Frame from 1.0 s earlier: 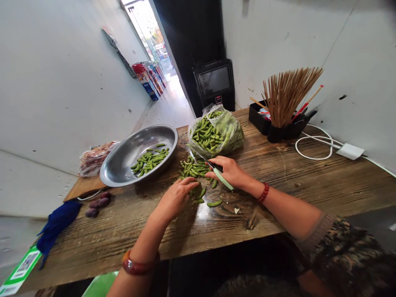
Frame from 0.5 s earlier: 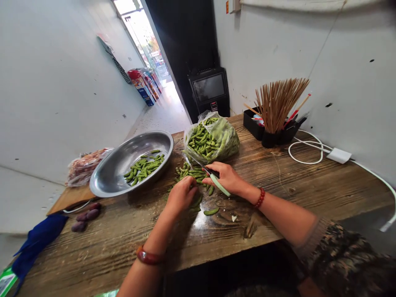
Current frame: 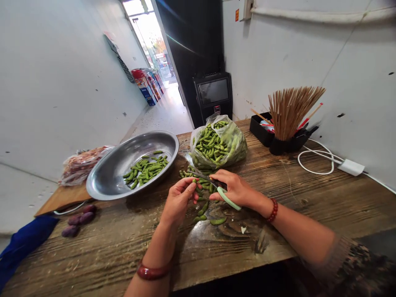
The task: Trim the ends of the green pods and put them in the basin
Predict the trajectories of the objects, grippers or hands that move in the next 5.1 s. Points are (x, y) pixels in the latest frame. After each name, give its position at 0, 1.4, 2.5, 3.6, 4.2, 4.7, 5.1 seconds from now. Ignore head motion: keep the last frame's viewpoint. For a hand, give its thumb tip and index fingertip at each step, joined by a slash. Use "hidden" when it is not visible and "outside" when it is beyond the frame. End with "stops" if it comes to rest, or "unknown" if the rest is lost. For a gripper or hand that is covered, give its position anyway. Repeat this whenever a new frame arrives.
green pod: (196, 181) (194, 189) (197, 187) hidden hidden hidden hidden
right hand: (210, 200)/(207, 181) (210, 205)/(205, 189) (208, 205)/(206, 186) (210, 194)/(209, 181) (210, 196)/(209, 181) (211, 206)/(206, 184) (211, 208)/(205, 184)

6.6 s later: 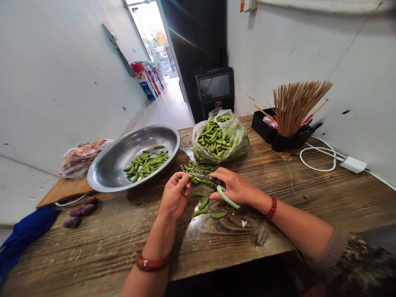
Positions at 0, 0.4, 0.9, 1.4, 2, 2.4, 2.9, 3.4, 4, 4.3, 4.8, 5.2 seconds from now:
green pod: hidden hidden hidden (198, 195) (196, 192) (186, 182) (190, 184) (188, 184) (183, 180) (187, 182) stops
left hand: (191, 176)/(187, 177) (197, 178)/(192, 181) (195, 177)/(190, 180) (185, 175)/(182, 176) (198, 194)/(200, 194) (199, 180)/(196, 181) (203, 183)/(201, 182) (202, 184)/(200, 184) (193, 177)/(189, 178) (198, 180)/(197, 177) (201, 182)/(199, 180) (199, 182)/(198, 180)

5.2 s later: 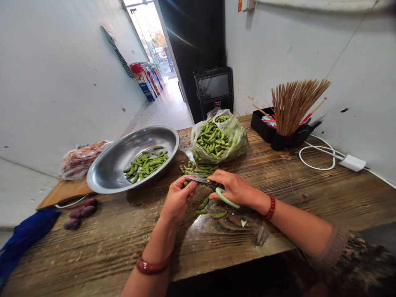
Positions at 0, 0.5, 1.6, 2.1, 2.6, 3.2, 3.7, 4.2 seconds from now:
green pod: (204, 204) (204, 204) (185, 184) (187, 187) (187, 186) (182, 183) (188, 182) (192, 181)
left hand: (198, 182)/(197, 180) (190, 177)/(189, 182) (198, 182)/(196, 181) (202, 186)/(200, 184) (201, 186)/(200, 183) (191, 178)/(186, 181) (194, 179)/(193, 177) (199, 180)/(200, 181)

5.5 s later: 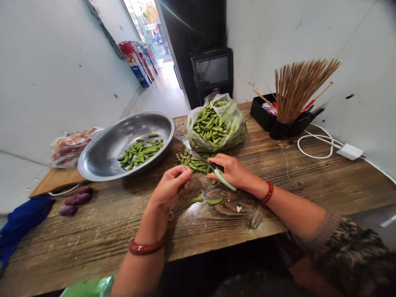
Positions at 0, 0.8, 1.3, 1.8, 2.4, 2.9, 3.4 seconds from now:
green pod: (197, 200) (178, 173) (180, 173) (180, 174) (178, 175) (177, 172) (181, 172)
left hand: (192, 173)/(190, 180) (193, 173)/(190, 170) (193, 172)/(193, 169) (194, 173)/(194, 173) (193, 174)/(192, 172) (184, 166)/(179, 167) (191, 169)/(187, 171)
right hand: (207, 178)/(206, 165) (206, 181)/(204, 165) (205, 189)/(200, 169) (205, 190)/(200, 171) (207, 187)/(202, 173) (206, 187)/(203, 167) (204, 190)/(201, 168)

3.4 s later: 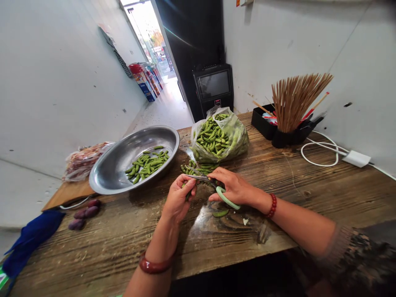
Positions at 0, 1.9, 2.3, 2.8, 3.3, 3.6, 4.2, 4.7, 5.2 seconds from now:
scissors with mint-green handles: (216, 186) (222, 177) (222, 174) (223, 172) (222, 174) (221, 175) (217, 183) stops
left hand: (197, 180)/(193, 182) (144, 152)/(138, 145) (173, 204)/(169, 192) (206, 182)/(204, 171) (200, 178)/(202, 178) (193, 174)/(194, 174) (196, 178)/(198, 176) (202, 181)/(204, 183) (201, 182)/(203, 185)
right hand: (210, 202)/(207, 179) (213, 184)/(212, 170) (214, 179)/(213, 166) (214, 177)/(214, 164) (212, 181)/(213, 166) (212, 182)/(212, 168) (212, 195)/(208, 176) (212, 202)/(206, 179) (212, 198)/(208, 182)

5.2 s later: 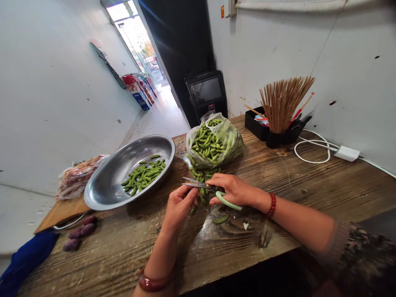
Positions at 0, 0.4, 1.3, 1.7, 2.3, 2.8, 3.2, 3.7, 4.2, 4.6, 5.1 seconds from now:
left hand: (199, 189)/(201, 192) (191, 186)/(192, 184) (200, 189)/(199, 187) (199, 190)/(197, 188) (198, 190)/(198, 189) (187, 187)/(188, 184) (194, 195)/(197, 192) (194, 189)/(193, 189) (194, 189)/(195, 185) (198, 190)/(199, 190) (199, 190)/(199, 189)
right hand: (211, 205)/(206, 189) (210, 196)/(208, 181) (211, 207)/(205, 186) (212, 208)/(205, 186) (211, 205)/(207, 190) (212, 194)/(209, 181) (212, 193)/(209, 180) (212, 196)/(209, 182) (212, 206)/(205, 187) stops

